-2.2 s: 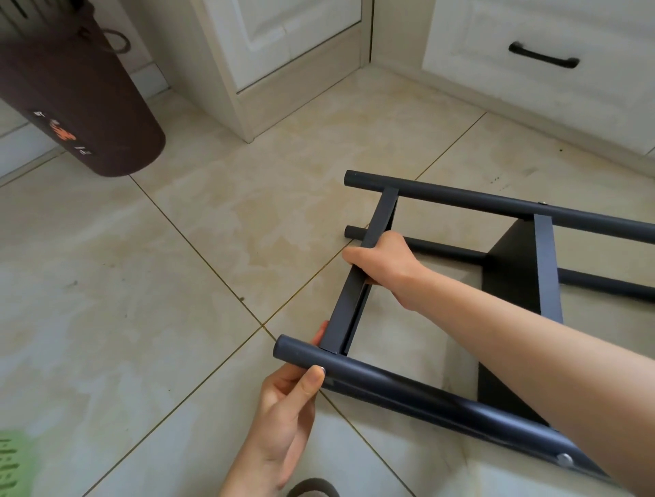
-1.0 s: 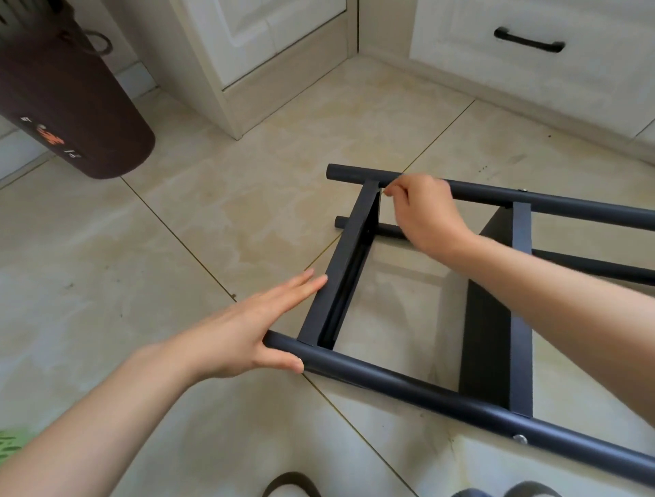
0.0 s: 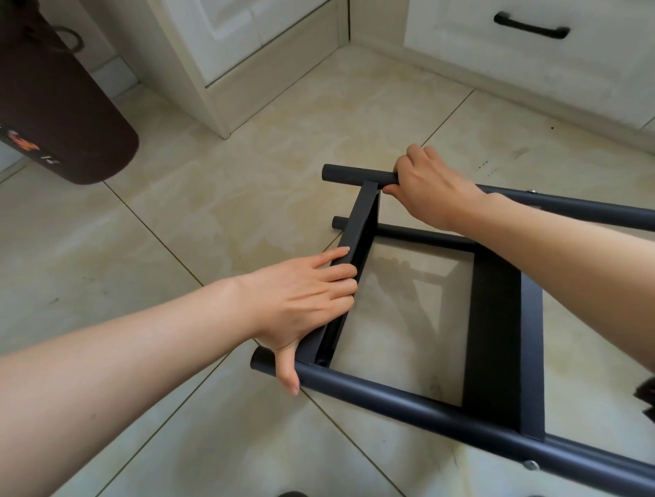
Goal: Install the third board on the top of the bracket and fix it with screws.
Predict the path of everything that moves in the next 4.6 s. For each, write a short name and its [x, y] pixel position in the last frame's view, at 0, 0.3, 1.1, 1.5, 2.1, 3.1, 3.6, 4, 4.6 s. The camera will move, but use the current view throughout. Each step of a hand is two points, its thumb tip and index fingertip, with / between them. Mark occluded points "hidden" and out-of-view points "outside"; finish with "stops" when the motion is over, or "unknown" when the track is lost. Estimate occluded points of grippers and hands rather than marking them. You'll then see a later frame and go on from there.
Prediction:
black tiered rack frame: [501, 328] [503, 331] [505, 328] [511, 305] [510, 298] stops
left hand: [293, 400]/[321, 305] [299, 397]/[314, 302] [307, 394]/[313, 277] [308, 388]/[328, 294] [303, 386]/[316, 272] [303, 388]/[320, 274] [302, 393]/[320, 277] [305, 392]/[322, 276] [304, 396]/[340, 348]
right hand: [384, 179]/[406, 174] [387, 179]/[408, 172] [393, 195]/[379, 185] [345, 332]/[348, 341] [333, 347]/[330, 356] [307, 353]/[305, 364] [304, 352]/[307, 365] [309, 355]/[316, 366] [310, 358]/[317, 365]

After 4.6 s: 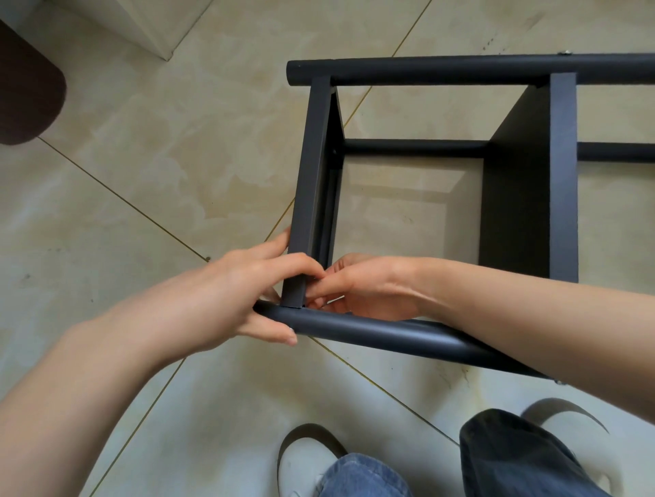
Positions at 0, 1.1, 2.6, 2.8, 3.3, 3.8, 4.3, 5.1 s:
left hand: [297, 342]/[330, 285] [296, 341]/[325, 266] unknown

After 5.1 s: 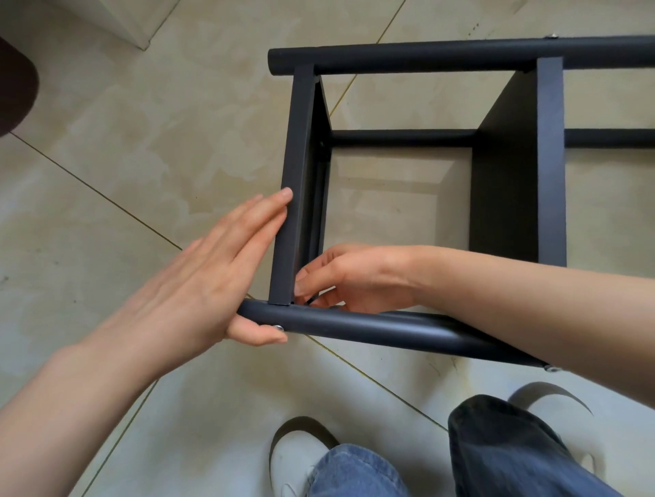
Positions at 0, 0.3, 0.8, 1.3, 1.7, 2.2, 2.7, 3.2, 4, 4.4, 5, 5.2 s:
black tiered rack frame: [517, 184] [519, 185] [519, 185] [519, 184] [517, 193] [538, 217] [593, 214] hidden hidden hidden hidden hidden
black shelf board: [301, 187] [304, 184] [303, 185] [303, 184] [306, 189] [307, 191] [321, 178] hidden hidden hidden hidden hidden
silver screw: [278, 328] [280, 325] [280, 325] [280, 324] [278, 325] [280, 309] [282, 293] hidden hidden hidden hidden hidden
left hand: [287, 334]/[287, 209] [292, 328]/[304, 222] [278, 330]/[305, 228] [277, 329]/[306, 231] [288, 329]/[311, 240] [271, 305]/[246, 262] [283, 248]/[278, 248] unknown
right hand: [292, 296]/[300, 302] [293, 295]/[303, 302] [291, 295]/[299, 303] [288, 292]/[292, 305] [320, 273]/[323, 294] [344, 307]/[374, 330] [361, 317]/[385, 315] unknown

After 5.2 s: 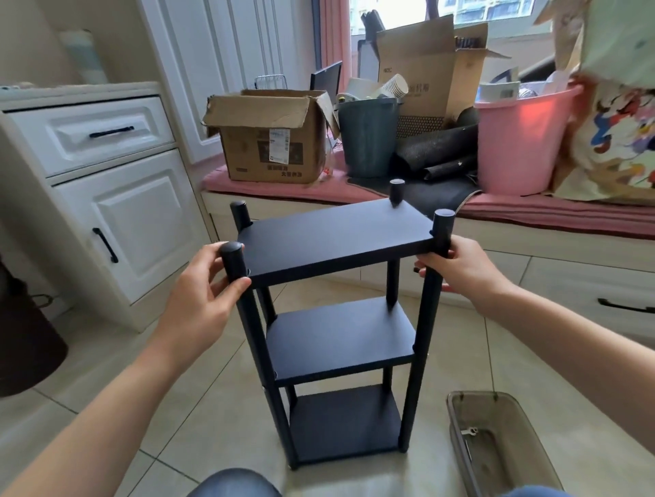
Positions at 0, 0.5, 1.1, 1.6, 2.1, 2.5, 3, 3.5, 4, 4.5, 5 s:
black tiered rack frame: [340, 336] [325, 341] [306, 358] [315, 358] [316, 358] [314, 361] [313, 360] [314, 360] [325, 351] [340, 352] [337, 352]
black shelf board: [334, 236] [314, 241] [304, 253] [314, 253] [318, 253] [317, 255] [317, 255] [316, 257] [321, 252] [328, 253] [327, 253]
left hand: [245, 280]/[244, 251] [217, 274]/[191, 263] [368, 270]/[364, 288] [371, 275]/[390, 294] [361, 272]/[371, 288] [364, 276]/[368, 296] [364, 280]/[365, 298] [371, 283]/[371, 296] [401, 294]/[408, 290] [386, 297]/[377, 305] [427, 304]/[408, 257]
right hand: [418, 250]/[418, 253] [411, 301]/[400, 287] [382, 338]/[379, 325] [391, 336]/[382, 323] [376, 329]/[377, 307] [377, 329]/[380, 316] [377, 330]/[385, 315] [375, 330]/[391, 314] [398, 312]/[413, 307] [419, 325]/[421, 288] [426, 316]/[425, 277]

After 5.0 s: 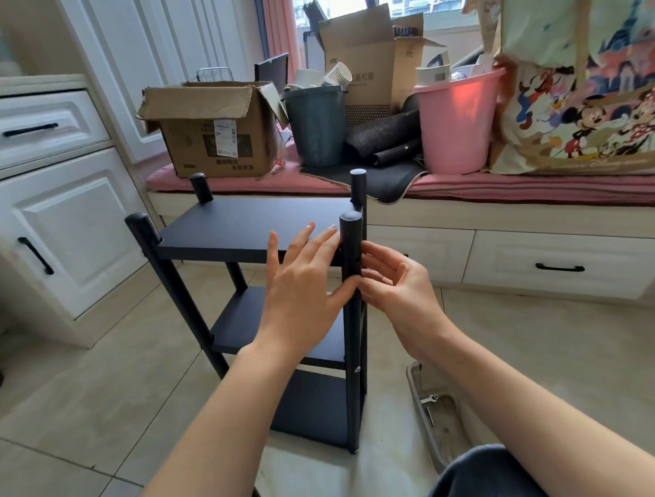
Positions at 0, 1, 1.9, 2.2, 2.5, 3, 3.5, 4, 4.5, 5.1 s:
black tiered rack frame: [276, 328] [281, 323] [323, 317] [341, 311] [369, 305] [347, 302] [298, 312] [290, 337] [285, 334] [280, 340]
black shelf board: [259, 230] [258, 227] [281, 227] [297, 232] [317, 232] [304, 232] [274, 228] [271, 237] stops
silver screw: hidden hidden [432, 411] [432, 411] [432, 411] [422, 384] [411, 352] [407, 280] [392, 284] [395, 284]
left hand: [359, 270]/[340, 227] [362, 265]/[338, 232] [367, 261]/[349, 232] [374, 258]/[354, 233] [382, 257]/[357, 232] [388, 256]/[363, 232] [378, 271]/[361, 242] [385, 292]/[365, 252] [372, 304]/[362, 251] [367, 295]/[361, 251]
right hand: [363, 283]/[359, 246] [380, 291]/[365, 248] [442, 395]/[438, 392] [433, 411]/[436, 413] [433, 410]/[436, 411] [396, 402]/[402, 401] [411, 353]/[417, 350] [423, 273]/[414, 273] [401, 298]/[404, 290] [405, 298]/[411, 295]

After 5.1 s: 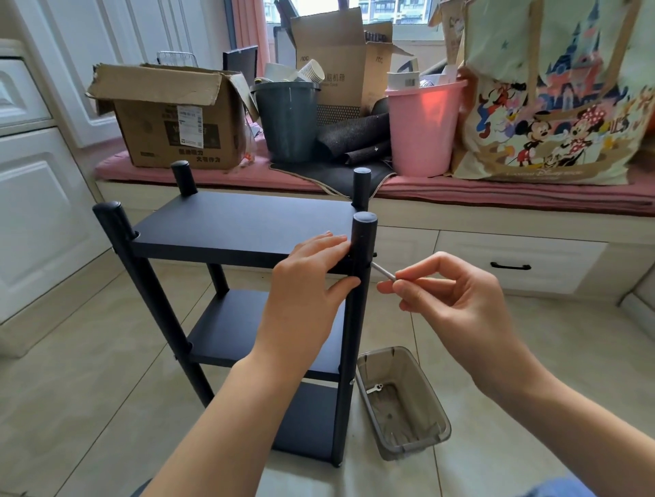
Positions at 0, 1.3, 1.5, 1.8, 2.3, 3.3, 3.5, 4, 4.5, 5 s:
silver screw: [384, 272] [370, 269] [368, 268] [368, 267] stops
right hand: [392, 285]/[398, 283] [372, 276]/[378, 275] [371, 274]/[376, 274] [370, 272]/[372, 269] [368, 273]/[373, 269] [365, 267]/[375, 268] [363, 270]/[375, 269] [365, 270]/[375, 268] [364, 271]/[374, 267] [367, 266]/[373, 263]

